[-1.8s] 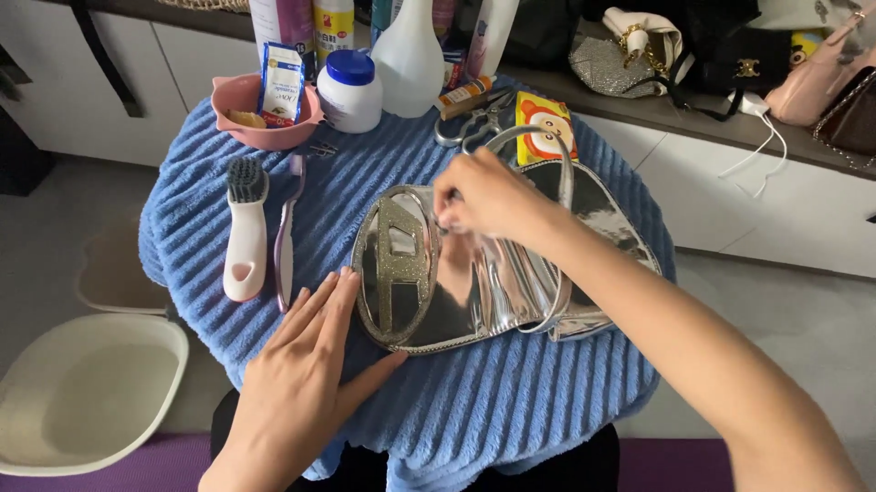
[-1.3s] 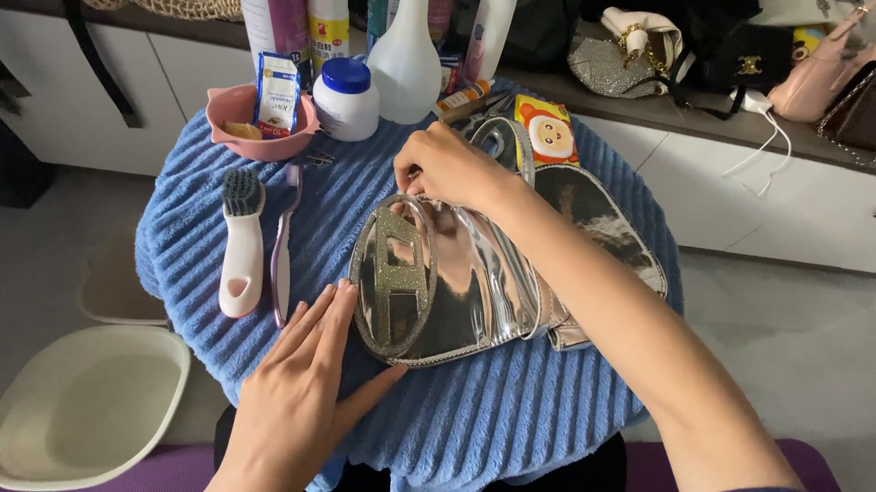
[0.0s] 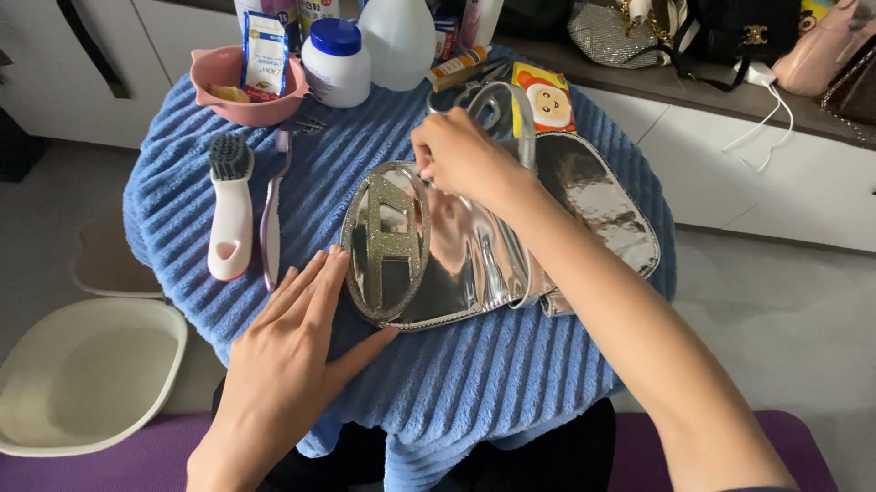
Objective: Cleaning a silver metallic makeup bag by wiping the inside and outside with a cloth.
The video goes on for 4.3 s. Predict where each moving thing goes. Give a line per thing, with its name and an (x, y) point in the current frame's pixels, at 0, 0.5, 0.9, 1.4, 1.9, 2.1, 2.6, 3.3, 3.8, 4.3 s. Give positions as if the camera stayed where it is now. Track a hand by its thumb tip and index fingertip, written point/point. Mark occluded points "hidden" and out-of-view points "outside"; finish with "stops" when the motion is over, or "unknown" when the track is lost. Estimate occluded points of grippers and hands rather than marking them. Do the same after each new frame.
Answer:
small gray cloth: (430, 175) (470, 264) (450, 235) (442, 242) (511, 240) (517, 238) (515, 246) (503, 258) (497, 255) (484, 260)
right hand: (431, 170)/(426, 169) (462, 276)/(464, 281) (449, 229)/(453, 234) (443, 238)/(437, 240) (441, 283)/(446, 301) (455, 264)/(443, 276) (440, 294)/(420, 300) (430, 319)/(409, 327) (483, 326)/(471, 332) (458, 319)/(440, 329)

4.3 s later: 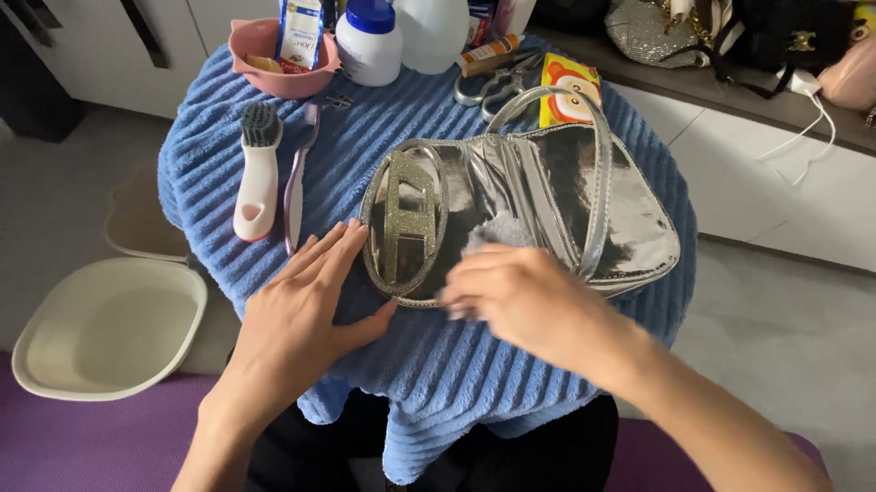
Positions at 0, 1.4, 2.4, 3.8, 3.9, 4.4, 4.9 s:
silver metallic bag: (516, 215) (511, 216) (509, 217) (515, 216) (516, 219) (513, 213) (506, 197)
small gray cloth: (495, 241) (459, 236) (485, 279) (461, 207) (469, 234) (510, 250) (465, 261)
left hand: (389, 314)/(358, 227) (381, 317)/(359, 231) (402, 300)/(357, 243) (409, 300)/(361, 239) (415, 326)/(359, 234) (387, 292)/(404, 275) (424, 301)/(421, 248)
right hand: (466, 295)/(448, 304) (454, 221)/(451, 225) (478, 290)/(461, 289) (462, 184)/(467, 188) (469, 211)/(470, 214) (492, 247)/(484, 238) (472, 263)/(453, 272)

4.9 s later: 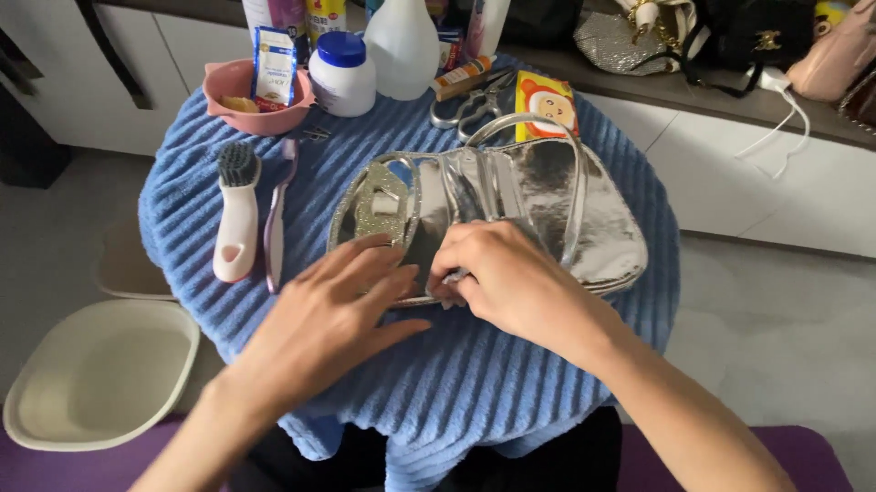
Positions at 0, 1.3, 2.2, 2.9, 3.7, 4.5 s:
silver metallic bag: (490, 219) (511, 230) stops
small gray cloth: (454, 283) (454, 216) (463, 277) (468, 282) (488, 238) (472, 292)
left hand: (417, 325)/(410, 272) (435, 319)/(373, 197) (434, 320)/(367, 196) (431, 319)/(367, 197) (414, 347)/(372, 198) (424, 341)/(368, 202)
right hand: (461, 284)/(443, 294) (448, 212)/(449, 208) (452, 271)/(447, 273) (459, 279)/(448, 280) (416, 292)/(390, 304) (469, 296)/(455, 299)

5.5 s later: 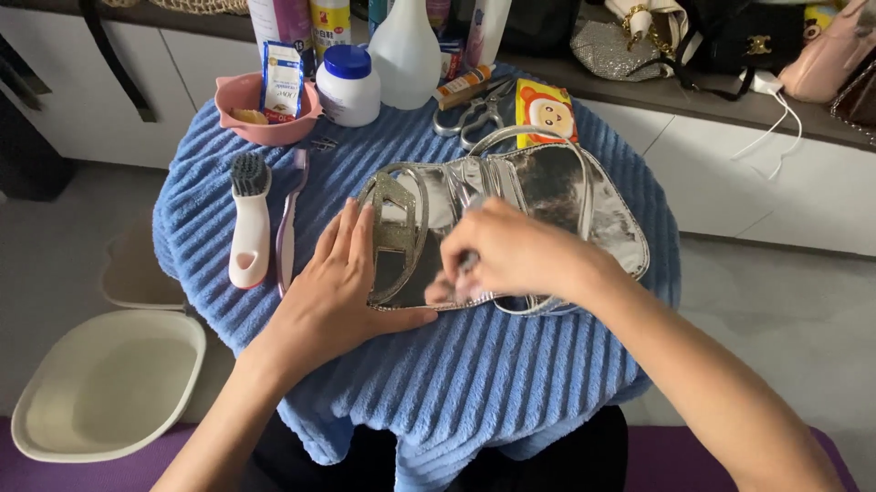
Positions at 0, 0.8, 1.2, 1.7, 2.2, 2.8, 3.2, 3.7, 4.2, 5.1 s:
small gray cloth: (468, 271) (455, 207) (464, 229) (448, 193) (438, 164) (451, 182) (466, 212) (467, 234) (469, 258) (456, 256)
right hand: (468, 277)/(465, 287) (444, 213)/(443, 205) (455, 233)/(453, 230) (440, 192)/(442, 191) (438, 155)/(431, 154) (444, 165)/(448, 165) (465, 207)/(468, 199) (450, 142)/(450, 149) (467, 254)/(464, 248) (452, 239)/(459, 235)

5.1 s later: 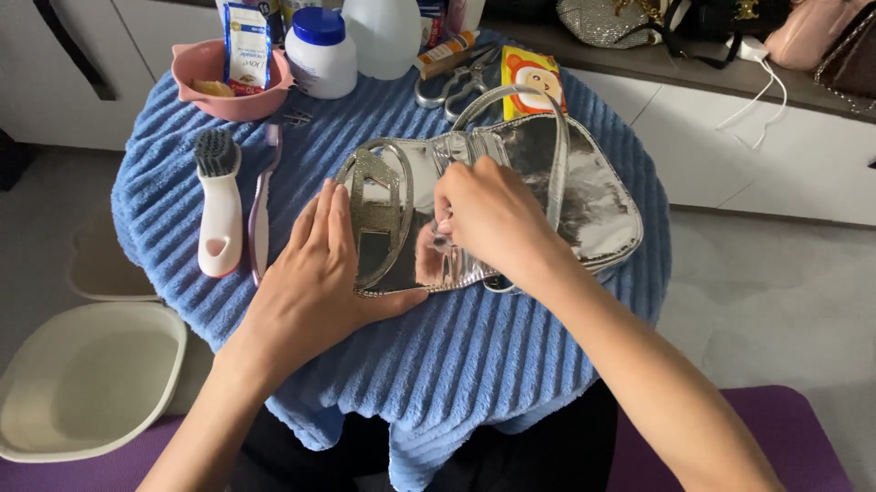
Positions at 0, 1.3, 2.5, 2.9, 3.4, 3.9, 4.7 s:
small gray cloth: (443, 238) (445, 206) hidden (453, 192) (460, 207) (467, 224) (465, 266)
right hand: (440, 219)/(447, 215) (456, 180)/(460, 180) (438, 107)/(436, 105) (457, 181)/(455, 182) (439, 108)/(437, 107) (464, 224)/(455, 216) (462, 260)/(461, 267)

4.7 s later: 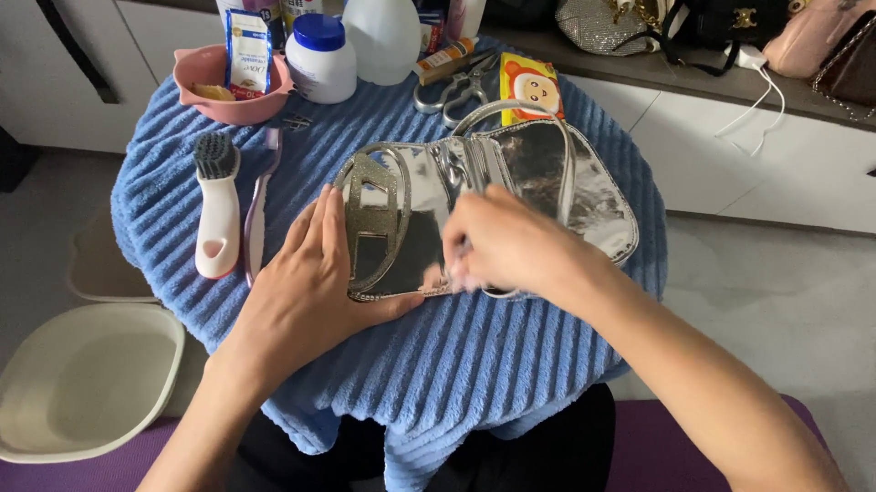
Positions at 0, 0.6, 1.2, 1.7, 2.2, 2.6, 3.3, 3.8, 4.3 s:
small gray cloth: (463, 271) (479, 264) (445, 156) (449, 146) (481, 248) (519, 179) (518, 248) (497, 174) (516, 231)
right hand: (460, 264)/(458, 272) (473, 282)/(465, 285) (444, 150)/(438, 145) (443, 137)/(443, 135) (472, 260)/(474, 250) (480, 162)/(473, 156) (512, 252)/(506, 248) (467, 148)/(469, 152) (512, 259)/(502, 256)

